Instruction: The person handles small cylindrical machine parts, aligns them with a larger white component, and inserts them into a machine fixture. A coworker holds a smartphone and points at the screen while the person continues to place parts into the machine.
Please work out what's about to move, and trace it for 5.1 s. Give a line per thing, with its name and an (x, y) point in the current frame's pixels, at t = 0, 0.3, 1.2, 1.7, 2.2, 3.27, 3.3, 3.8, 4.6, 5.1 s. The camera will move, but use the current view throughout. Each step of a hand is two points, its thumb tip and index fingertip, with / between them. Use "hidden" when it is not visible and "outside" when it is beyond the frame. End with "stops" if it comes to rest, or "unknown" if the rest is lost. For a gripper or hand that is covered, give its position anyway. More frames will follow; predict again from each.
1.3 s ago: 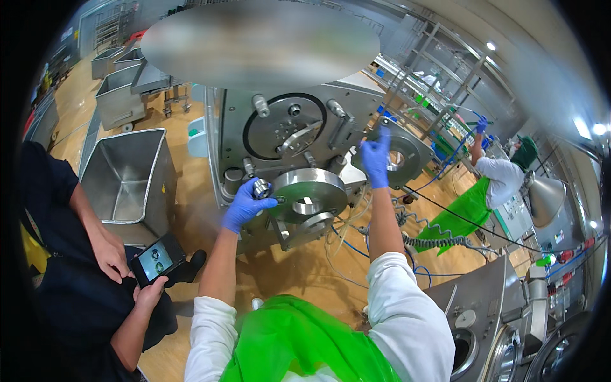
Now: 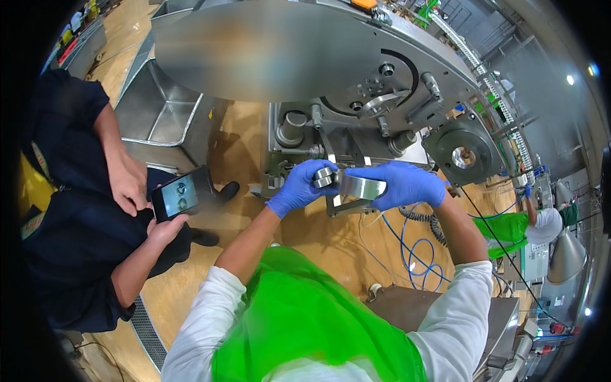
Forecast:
round steel disc with holes: (361, 185) (355, 180) (344, 166) (344, 166) (348, 167) (351, 156) (353, 159) (342, 162) stops
small cylindrical steel nut: (324, 177) (319, 172) (306, 181) (305, 183) (312, 183) (324, 173) (324, 174) (299, 154) stops
left hand: (335, 190)/(334, 169) (325, 175)/(332, 161) (303, 178)/(307, 177) (306, 182)/(310, 176) (314, 182)/(322, 169) (323, 181)/(328, 166) (326, 182)/(329, 166) (314, 162)/(311, 159) (309, 157)/(308, 157) (305, 159)/(303, 157)
right hand: (377, 204)/(350, 173) (368, 202)/(346, 166) (375, 103)/(392, 81) (441, 80)/(434, 86) (397, 93)/(402, 96) (358, 180)/(364, 179) (360, 181)/(366, 181) (348, 186)/(356, 182) (346, 187)/(355, 180) (349, 185)/(356, 176)

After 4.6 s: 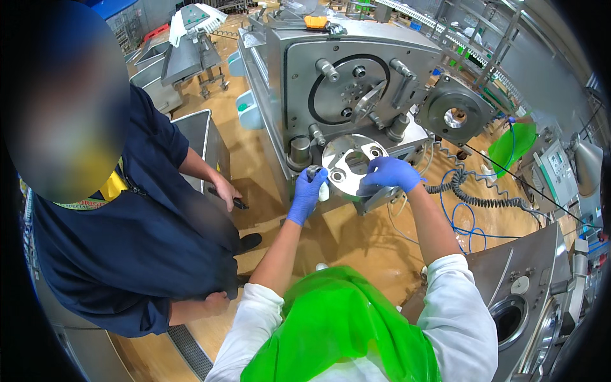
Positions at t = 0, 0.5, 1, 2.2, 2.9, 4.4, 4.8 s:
small cylindrical steel nut: (313, 173) (312, 174) (319, 188) (321, 185) (324, 182) (323, 186) hidden
left hand: (325, 170)/(324, 171) (322, 173)/(320, 172) (328, 182)/(328, 183) (334, 180)/(335, 182) (341, 177)/(338, 184) (335, 182)/(334, 186) (326, 194)/(323, 200)
right hand: (366, 184)/(371, 175) (368, 181)/(370, 171) (357, 180)/(341, 176) (347, 187)/(341, 180) (350, 193)/(347, 183) (342, 176)/(348, 177) (342, 175)/(344, 172)

